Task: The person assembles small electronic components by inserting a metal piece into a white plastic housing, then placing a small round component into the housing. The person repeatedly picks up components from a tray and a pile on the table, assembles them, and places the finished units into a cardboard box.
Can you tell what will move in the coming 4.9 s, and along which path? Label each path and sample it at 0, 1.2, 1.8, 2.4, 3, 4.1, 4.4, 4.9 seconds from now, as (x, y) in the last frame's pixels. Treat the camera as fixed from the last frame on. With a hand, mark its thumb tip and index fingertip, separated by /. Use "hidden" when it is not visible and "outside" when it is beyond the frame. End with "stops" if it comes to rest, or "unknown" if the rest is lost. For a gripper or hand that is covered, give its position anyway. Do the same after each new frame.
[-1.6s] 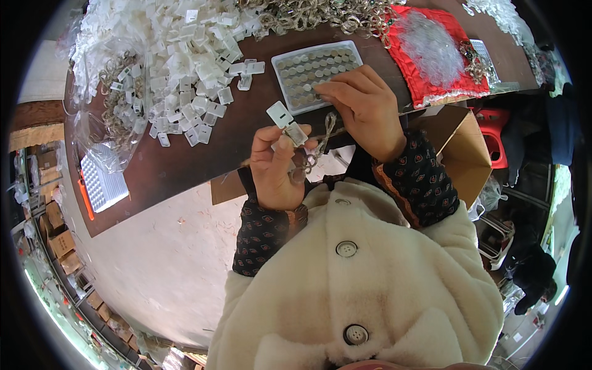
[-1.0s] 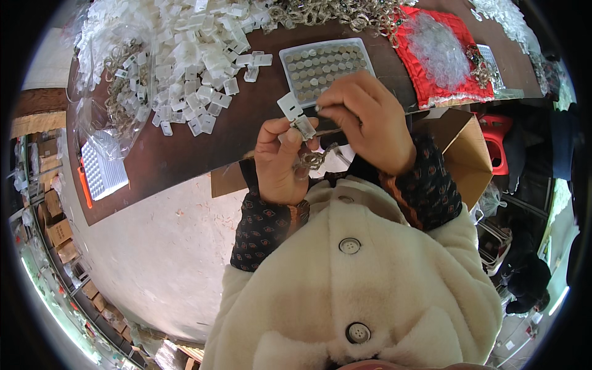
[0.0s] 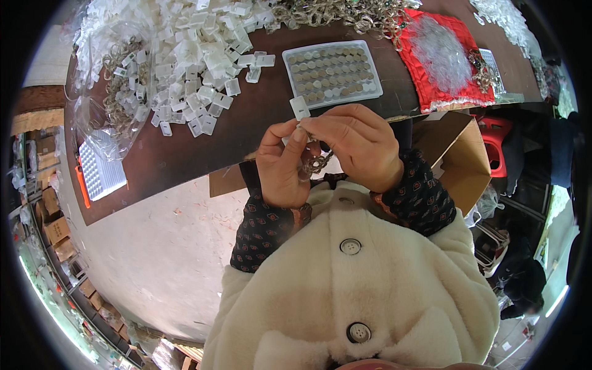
white battery case with coiled LED string: (306, 131) (283, 140) (314, 146) (323, 145) (308, 131) (317, 148) (335, 155) (331, 170)
silver button battery: hidden (346, 119) (335, 132) (325, 143) hidden hidden hidden hidden
left hand: (299, 135)/(296, 124) (261, 141)/(272, 132) (298, 146)/(301, 136) (313, 149)/(310, 135) (290, 130)/(299, 123) (306, 150)/(305, 140) (315, 156)/(321, 146) (304, 148)/(330, 132)
right hand: (325, 132)/(311, 123) (358, 123)/(358, 112) (345, 139)/(342, 126) (340, 144)/(336, 135) (332, 97)/(324, 88) (340, 156)/(338, 129) (344, 141)/(336, 132) (345, 166)/(345, 159)

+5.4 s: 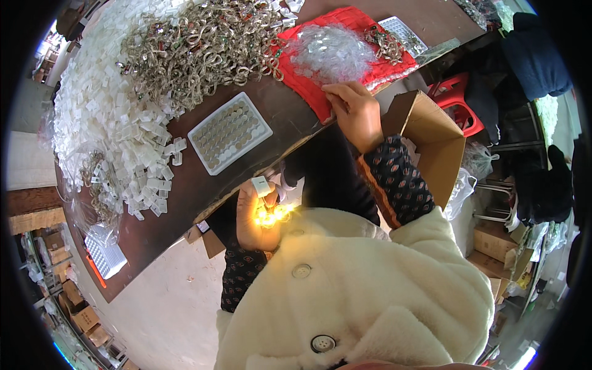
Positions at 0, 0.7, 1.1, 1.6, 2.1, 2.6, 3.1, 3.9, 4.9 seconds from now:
white battery case with coiled LED string: (264, 194) (266, 193) (268, 193) (258, 181) (282, 198) (273, 200) (265, 204) (242, 206) (213, 211)
left hand: (248, 190)/(259, 190) (246, 190)/(265, 184) (251, 189)/(264, 186) (245, 175)/(257, 157) (272, 196)/(279, 186) (257, 201)/(260, 188) (253, 202)/(254, 189) (231, 203)/(231, 194) (183, 190)/(193, 180)
right hand: (327, 98)/(324, 89) (334, 84)/(330, 73) (334, 78)/(329, 70) (282, 165)/(283, 160) (291, 184)/(284, 181) (288, 186)/(282, 184) (276, 191)/(270, 187) (249, 196)/(241, 194) (198, 187)/(191, 183)

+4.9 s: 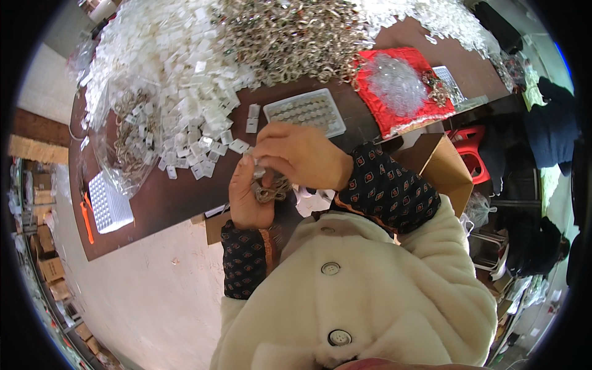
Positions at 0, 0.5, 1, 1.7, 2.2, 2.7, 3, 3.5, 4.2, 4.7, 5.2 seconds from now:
white battery case with coiled LED string: (267, 188) (273, 195) (276, 193) (324, 204) (315, 211) (306, 213) (300, 212) (294, 210) stops
white hinged plastic battery case: (258, 166) (258, 167) (261, 166) (317, 164) (305, 170) (300, 183) (302, 190) (298, 189) (294, 183) (293, 180) (285, 172)
coiled LED wire with green circuit board: hidden (353, 71) (364, 64) (343, 164) (332, 178) (340, 185) (343, 198) (337, 196) (341, 194) (342, 191) (317, 191)
left hand: (243, 158)/(255, 152) (247, 164)/(257, 158) (250, 163)/(259, 155) (321, 177)/(322, 169) (309, 182)/(312, 173) (309, 196)/(307, 178) (316, 201)/(308, 181) (312, 202)/(300, 182) (298, 197)/(285, 193) (292, 195)/(281, 190) (283, 188)/(277, 178)
right hand: (268, 158)/(262, 151) (365, 68)/(363, 61) (369, 65)/(365, 57) (352, 164)/(344, 154) (329, 176)/(317, 164) (339, 187)/(339, 179) (336, 194)/(334, 189) (330, 199)/(320, 187) (322, 199)/(318, 177) (324, 195)/(322, 177) (309, 194)/(306, 183)

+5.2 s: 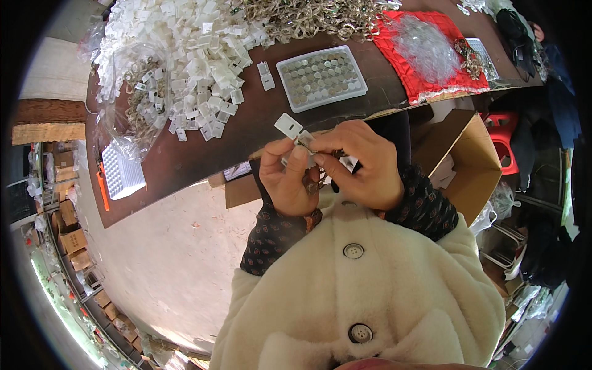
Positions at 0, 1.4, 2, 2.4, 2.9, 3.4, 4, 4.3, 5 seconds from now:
white battery case with coiled LED string: (301, 176) (312, 166) (298, 164) (299, 163) (314, 172) (312, 177) (318, 189) (323, 189) (328, 178)
white hinged plastic battery case: (296, 132) (309, 119) (289, 122) (288, 122) (308, 123) (305, 125) (314, 143) (314, 145) (326, 139)
coiled LED wire with green circuit board: (331, 155) (331, 155) (315, 146) (315, 146) (329, 160) (323, 170) (333, 177) (334, 170) (339, 161)
left hand: (293, 150)/(288, 139) (302, 142)/(301, 132) (281, 132)/(284, 119) (281, 129)/(283, 118) (298, 143)/(298, 131) (299, 140)/(303, 131) (298, 143)/(313, 130) (300, 145)/(318, 133) (307, 136)/(320, 134)
right hand: (322, 158)/(318, 145) (331, 133)/(318, 123) (342, 98)/(341, 87) (341, 96)/(342, 85) (327, 128)/(324, 120) (326, 155)/(321, 135) (330, 158)/(323, 144) (327, 157)/(321, 145) (414, 81)/(414, 73)

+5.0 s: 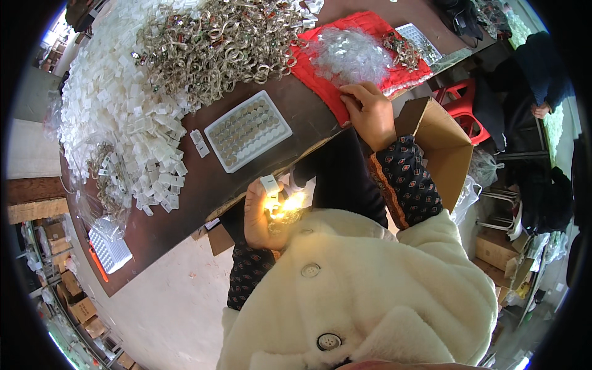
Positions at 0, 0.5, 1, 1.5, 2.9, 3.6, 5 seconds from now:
white battery case with coiled LED string: (280, 220) (282, 217) (283, 225) (284, 230) (322, 209) (312, 225) hidden
white hinged plastic battery case: (270, 185) (275, 185) (283, 201) (288, 211) (324, 176) (319, 192) hidden
coiled LED wire with green circuit board: (288, 202) (295, 204) (294, 219) (296, 225) (336, 204) (326, 220) hidden
left hand: (251, 188)/(263, 182) (261, 187)/(265, 176) (269, 195)/(276, 185) (272, 203)/(279, 191) (320, 189)/(320, 175) (318, 195)/(326, 185) (202, 144)/(194, 149)
right hand: (345, 98)/(342, 90) (302, 171)/(288, 163) (292, 206)/(287, 196) (305, 216)/(309, 206) (384, 144)/(384, 137) (433, 74)/(427, 67) (319, 167)/(309, 163)

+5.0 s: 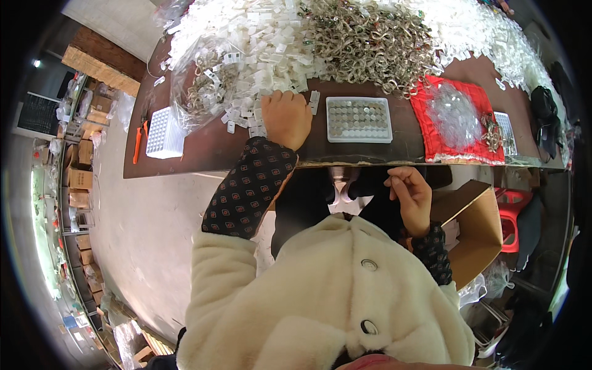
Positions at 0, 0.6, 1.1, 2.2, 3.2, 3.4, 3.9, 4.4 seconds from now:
white hinged plastic battery case: hidden (336, 203) (319, 208) (320, 198) (310, 159) (307, 157) (309, 158) (297, 150)
coiled LED wire bundle: hidden hidden hidden hidden hidden hidden (316, 24) outside
left hand: (312, 108)/(302, 107) (332, 208)/(334, 198) (272, 192)/(265, 180) (324, 211)/(326, 196) (311, 168)/(312, 154) (308, 167)/(309, 152) (307, 167)/(310, 153) (297, 158)/(302, 144)
right hand: (394, 180)/(389, 172) (348, 202)/(339, 190) (327, 213)/(320, 201) (333, 205)/(323, 194) (359, 90)/(354, 84) (320, 43)/(319, 41) (319, 34)/(313, 33) outside

